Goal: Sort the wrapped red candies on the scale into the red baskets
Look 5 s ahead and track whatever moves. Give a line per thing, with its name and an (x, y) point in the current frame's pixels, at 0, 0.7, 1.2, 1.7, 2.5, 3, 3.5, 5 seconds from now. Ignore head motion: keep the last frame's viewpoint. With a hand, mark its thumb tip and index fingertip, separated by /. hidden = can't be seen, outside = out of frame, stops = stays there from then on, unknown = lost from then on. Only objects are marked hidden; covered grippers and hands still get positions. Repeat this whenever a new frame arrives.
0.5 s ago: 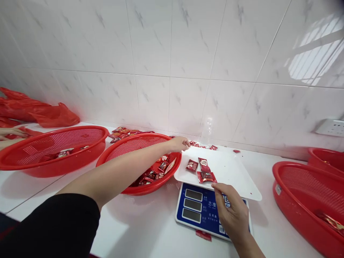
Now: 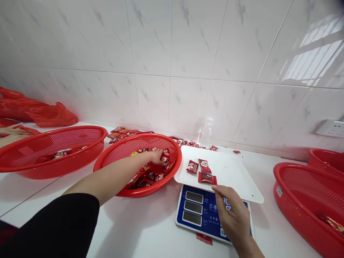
left hand: (166, 167)/(165, 153) (161, 157)/(165, 155) (198, 158)/(202, 153) (171, 170)/(172, 164) (169, 166)/(169, 160) (170, 168)/(173, 165) (179, 162)/(178, 162) (179, 140)/(178, 137)

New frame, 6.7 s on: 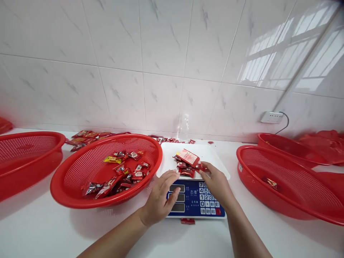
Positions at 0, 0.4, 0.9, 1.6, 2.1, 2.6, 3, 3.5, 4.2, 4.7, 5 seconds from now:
pink and white packet with red border: (188, 157) (184, 156) (191, 151) (201, 143) (178, 166) (185, 160) (173, 183) (175, 185) stops
bunch of red wrapped candies: (186, 169) (183, 167) (180, 159) (195, 155) (176, 182) (169, 178) (160, 172) stops
left hand: (176, 190)/(180, 177) (176, 192)/(181, 179) (175, 191)/(179, 179) (173, 191)/(178, 178) (171, 179)/(175, 168) (174, 177)/(179, 176) (178, 182)/(183, 179) (179, 182)/(182, 178) (179, 183)/(183, 181) stops
right hand: (202, 170)/(200, 162) (197, 167)/(194, 161) (183, 167)/(179, 155) (201, 146)/(200, 147) (180, 169)/(178, 169) (196, 158)/(191, 157) (186, 172)/(184, 167) (190, 168)/(189, 160) (189, 152)/(190, 148) (172, 160)/(172, 155) (177, 151)/(179, 153)

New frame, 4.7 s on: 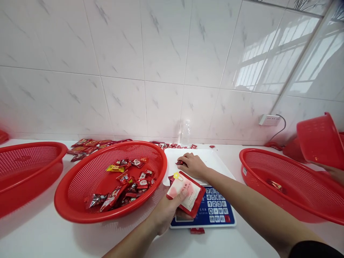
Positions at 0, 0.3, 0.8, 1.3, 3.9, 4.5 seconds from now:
pink and white packet with red border: (186, 193) (186, 193) (189, 209) hidden outside outside
small square red candy: (180, 163) (184, 156) (176, 189) hidden hidden hidden
bunch of red wrapped candies: (172, 180) (172, 180) (178, 194) (180, 202) outside outside
left hand: (188, 190)/(191, 188) (188, 191)/(191, 188) (185, 199)/(191, 195) (189, 191)/(198, 194) (167, 162)/(169, 157) (142, 199)/(149, 184)
right hand: (178, 166)/(177, 161) (182, 157)/(184, 159) (175, 193)/(174, 185) (179, 231)/(166, 184) (199, 166)/(194, 165) (197, 161)/(192, 162)

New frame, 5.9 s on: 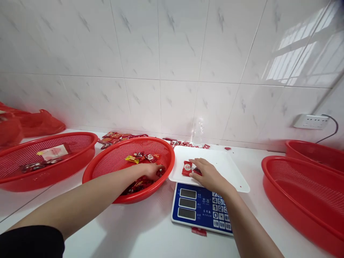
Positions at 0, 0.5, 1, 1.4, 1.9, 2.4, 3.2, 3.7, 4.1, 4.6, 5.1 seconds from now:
red and black wrapped candy: (197, 171) (198, 169) (202, 168) (208, 170) (211, 170) hidden hidden hidden hidden hidden hidden
handful of red wrapped candies: (160, 171) (158, 160) (184, 152) (194, 162) (203, 167) (196, 165) (207, 167) (204, 167) (206, 165) (205, 166) (196, 171)
left hand: (160, 182)/(164, 172) (155, 163)/(159, 161) (181, 150)/(184, 147) (184, 161)/(194, 158) (192, 161)/(201, 156) (186, 185)/(190, 188) (185, 183)/(189, 187) (195, 193)/(196, 181) (195, 194)/(198, 186) (193, 191)/(197, 187) (191, 190)/(196, 188)
right hand: (192, 173)/(189, 160) (195, 171)/(192, 159) (197, 168)/(195, 154) (206, 172)/(201, 161) (215, 171)/(207, 161) (201, 164)/(196, 157) (209, 173)/(205, 162) (215, 174)/(206, 167) (218, 165)/(210, 160) (215, 165)/(210, 161) (190, 176)/(190, 161)

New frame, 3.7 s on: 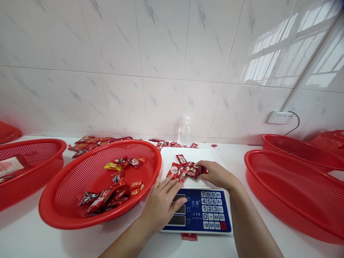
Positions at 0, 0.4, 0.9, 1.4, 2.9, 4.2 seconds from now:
handful of red wrapped candies: (192, 170) (194, 167) (193, 169) (185, 174) hidden hidden
left hand: (184, 201)/(185, 186) (184, 202)/(187, 192) (181, 199)/(185, 194) (179, 198)/(184, 195) (178, 199)/(182, 197) (179, 199)/(184, 198)
right hand: (203, 176)/(195, 169) (206, 166)/(198, 162) (203, 166)/(198, 162) (178, 182)/(178, 164) (235, 161)/(238, 156) (264, 161)/(267, 170)

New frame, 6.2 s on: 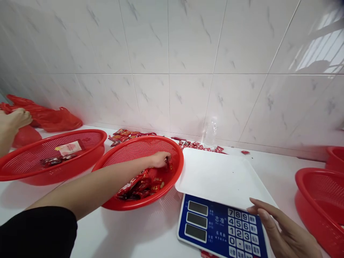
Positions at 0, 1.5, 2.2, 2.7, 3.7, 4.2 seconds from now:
yellow wrapped candy: (132, 163) (132, 163) (132, 163) (206, 165) (213, 160) (213, 160)
dark red wrapped candy: hidden hidden (170, 150) (199, 177) (203, 177) (203, 177)
right hand: (258, 213)/(251, 205) (249, 203)/(243, 197) (251, 203)/(243, 196) (251, 202)/(242, 194) (238, 203)/(234, 191) (237, 203)/(234, 190)

